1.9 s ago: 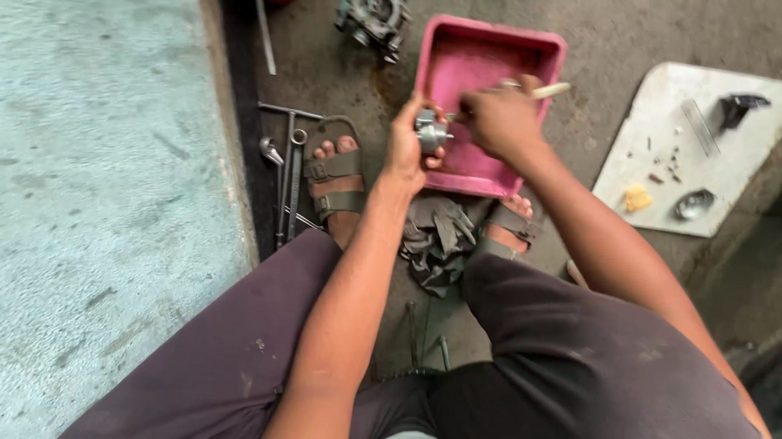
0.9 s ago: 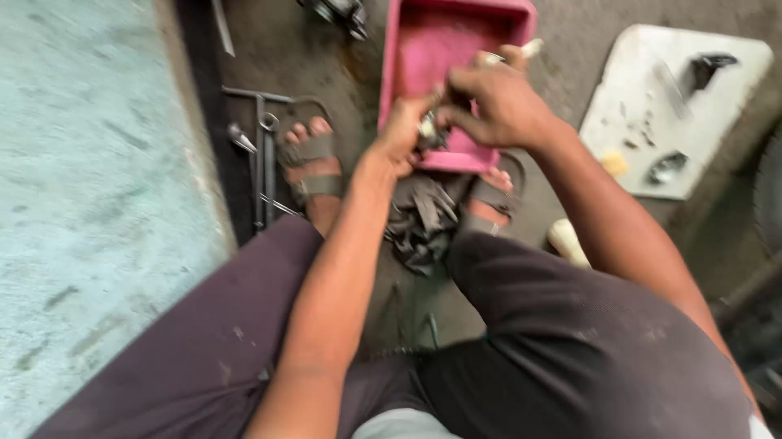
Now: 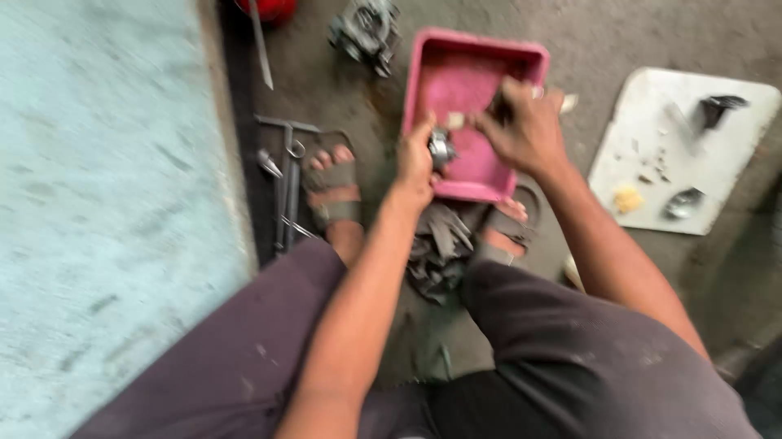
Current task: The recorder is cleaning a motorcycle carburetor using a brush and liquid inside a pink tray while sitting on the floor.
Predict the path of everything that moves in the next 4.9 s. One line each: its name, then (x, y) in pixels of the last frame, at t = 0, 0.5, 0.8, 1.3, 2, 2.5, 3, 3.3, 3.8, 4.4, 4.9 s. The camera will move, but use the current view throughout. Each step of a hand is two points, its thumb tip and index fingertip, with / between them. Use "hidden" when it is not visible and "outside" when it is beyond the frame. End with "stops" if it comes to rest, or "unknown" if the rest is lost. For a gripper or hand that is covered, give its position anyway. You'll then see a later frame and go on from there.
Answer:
metal carburetor float bowl: (440, 148) (424, 144) (432, 138) (441, 144) (439, 151) (426, 145) (423, 141) (434, 148) (440, 152) (416, 144) (429, 133)
white and black toothbrush: (512, 112) (473, 99) (505, 125) (517, 110) (521, 120) (519, 112) (503, 126) (490, 138) (491, 145) (519, 103) (511, 119)
left hand: (430, 112)/(447, 132) (406, 111)/(427, 123) (418, 104)/(432, 120) (440, 108)/(446, 129) (438, 117)/(446, 129) (415, 108)/(426, 127) (421, 104)/(426, 120) (434, 111)/(443, 133) (444, 119)/(453, 142) (406, 109)/(419, 121) (407, 104)/(430, 115)
right hand: (457, 108)/(485, 105) (447, 88)/(451, 90) (474, 118)/(482, 115) (469, 117)/(487, 115) (464, 134)/(477, 130) (461, 116)/(477, 114) (461, 124)/(470, 125) (459, 146)/(470, 137) (463, 152)/(482, 146) (474, 79)/(488, 70) (485, 114)/(491, 111)

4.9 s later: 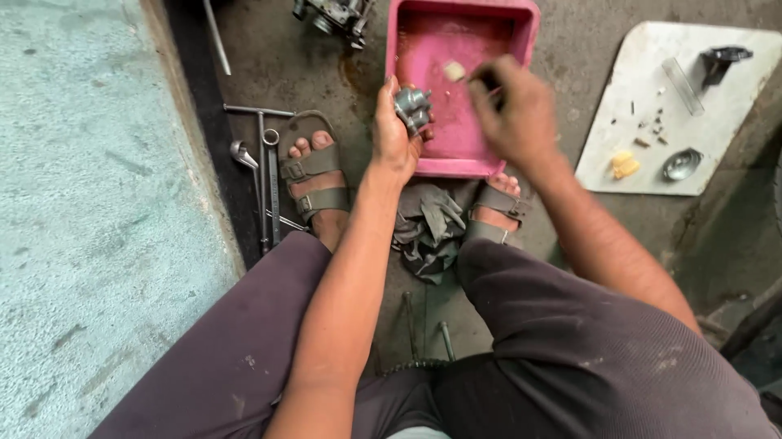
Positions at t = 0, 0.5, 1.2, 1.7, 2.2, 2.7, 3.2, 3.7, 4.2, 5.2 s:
metal carburetor float bowl: (413, 110) (400, 104) (404, 106) (409, 113) (399, 110) (397, 104) (406, 109) (393, 113) (400, 110) (404, 103)
white and black toothbrush: (501, 88) (501, 112) (466, 150) (472, 144) (461, 79) (494, 85) (508, 84) (510, 70) (498, 86) (460, 109)
left hand: (387, 79)/(413, 89) (373, 82)/(395, 85) (375, 90)/(396, 88) (384, 101)/(399, 88) (366, 92)/(388, 88) (361, 92)/(381, 87) (370, 86)/(394, 85) (364, 86)/(381, 95) (332, 87)/(393, 89) (372, 88)/(406, 91)
right hand: (472, 84)/(478, 81) (452, 105)/(464, 104) (420, 141)/(437, 133) (429, 139)/(445, 132) (432, 74)/(436, 76) (438, 100)/(454, 104) (451, 82)/(468, 83) (465, 61)/(478, 62) (457, 88)/(459, 83) (423, 126)/(436, 122)

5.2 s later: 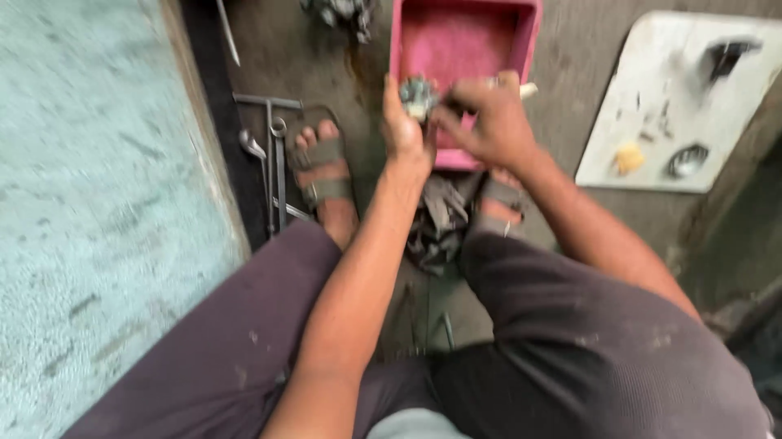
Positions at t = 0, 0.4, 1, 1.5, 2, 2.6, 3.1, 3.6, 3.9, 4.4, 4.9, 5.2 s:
metal carburetor float bowl: (417, 95) (417, 99) (407, 109) (425, 75) (428, 97) (419, 97) (425, 101) (420, 92) (410, 100) (398, 108) (430, 93) (430, 88)
white and black toothbrush: (473, 100) (500, 72) (494, 68) (512, 94) (485, 103) (505, 108) (496, 118) (458, 84) stops
cream plastic bottle: (588, 240) (588, 240) (588, 240) (588, 240) (588, 240) (588, 240) (588, 240) (588, 240) (588, 240) (603, 238) outside (522, 178)
left hand: (386, 79)/(419, 83) (385, 69)/(413, 79) (385, 89)/(407, 84) (400, 58)/(422, 57) (413, 70)/(428, 64) (396, 76)/(416, 72) (405, 79)/(426, 82) (450, 77)/(424, 77) (411, 60)/(411, 78) (388, 66)/(399, 80) (410, 64)/(436, 67) (404, 63)/(434, 53)
right hand: (436, 117)/(449, 113) (463, 75)/(475, 72) (459, 42)/(468, 42) (483, 79)/(486, 81) (445, 94)/(450, 91) (458, 96)/(466, 91) (439, 111)/(458, 117) (536, 159)/(553, 126) (601, 301)/(635, 296) (580, 227)/(627, 226) (726, 275)/outside (512, 187)/(531, 149)

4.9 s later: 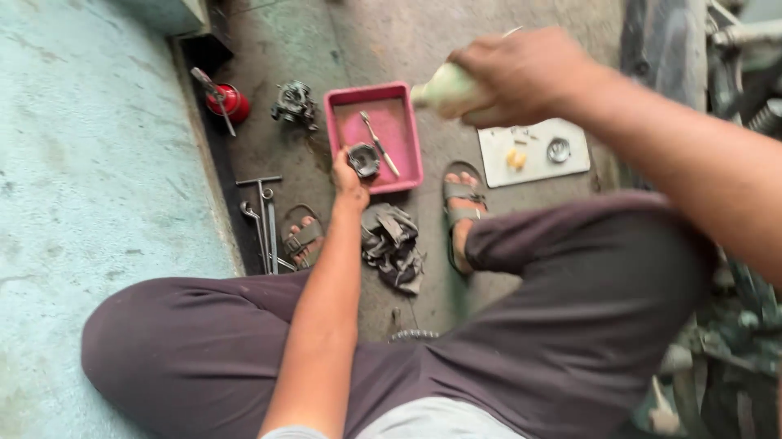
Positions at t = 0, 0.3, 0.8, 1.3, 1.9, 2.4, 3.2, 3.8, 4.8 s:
metal carburetor float bowl: (362, 160) (366, 163) (368, 158) (365, 153) (359, 151) (361, 146) (354, 148) (357, 149) (366, 143)
cream plastic bottle: (462, 90) (392, 148) (389, 141) (392, 148) (392, 138) (387, 142) (386, 140) stops
left hand: (344, 147)/(359, 145) (346, 155)/(361, 144) (350, 154)/(364, 140) (374, 145)/(355, 148) (373, 156)/(347, 139) (380, 152)/(353, 133) (367, 153)/(344, 133) (367, 156)/(346, 132) (358, 136)/(362, 135)
right hand: (464, 125)/(455, 65) (400, 165)/(399, 142) (390, 162)/(404, 138) (390, 166)/(417, 148) (392, 158)/(416, 133) (394, 162)/(407, 138) (390, 160)/(409, 137) (395, 158)/(409, 137) (391, 156)/(416, 139)

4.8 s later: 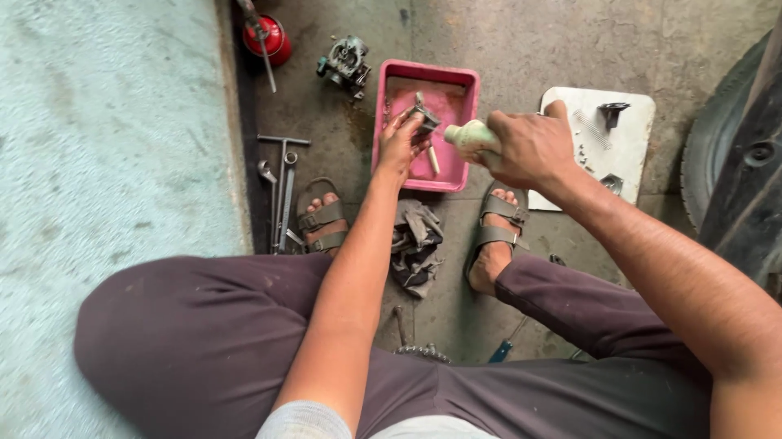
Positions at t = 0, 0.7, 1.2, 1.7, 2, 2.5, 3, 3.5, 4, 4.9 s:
metal carburetor float bowl: (423, 122) (412, 87) (358, 74) (389, 105) (408, 118) (397, 124) (429, 124) (529, 142) (605, 156) (730, 249)
cream plastic bottle: (481, 139) (669, 115) outside (630, 286) (620, 275) (602, 256) (583, 236) (583, 236) (583, 236) hidden
left hand: (418, 113)/(420, 112) (403, 70)/(418, 57) (369, 78)/(360, 58) (396, 129)/(395, 112) (417, 126)/(413, 110) (396, 113)/(410, 106) (431, 120)/(448, 103) (468, 131)/(464, 119) (407, 144)/(404, 141) (363, 162)/(355, 154)
right hand: (466, 156)/(499, 145) (630, 124)/(641, 86) outside (577, 275)/(604, 259) (569, 303)/(551, 290) (558, 290)/(560, 274) (552, 218)/(577, 202) (521, 151)/(552, 126) (589, 158)/(635, 150) outside

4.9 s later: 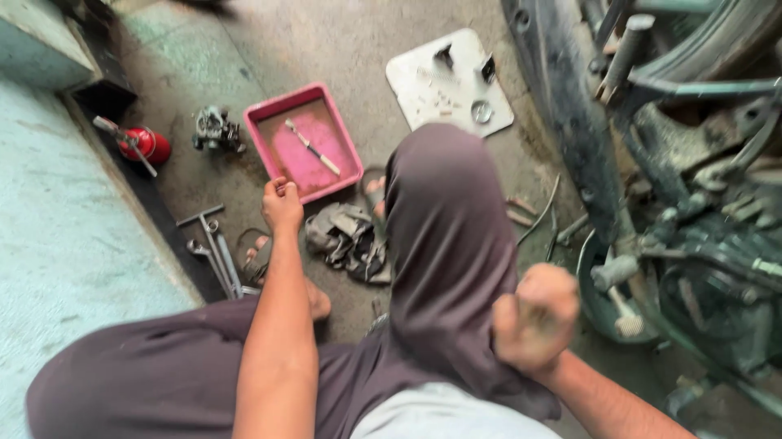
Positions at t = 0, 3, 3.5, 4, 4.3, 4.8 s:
metal carburetor body: (217, 129) (220, 162) (240, 184) (241, 195) (251, 182) (266, 164)
left hand: (291, 183)/(284, 181) (197, 167)/(234, 157) (216, 181)/(250, 175) (218, 192)/(247, 183) (246, 195)/(273, 183) (251, 163)/(266, 153)

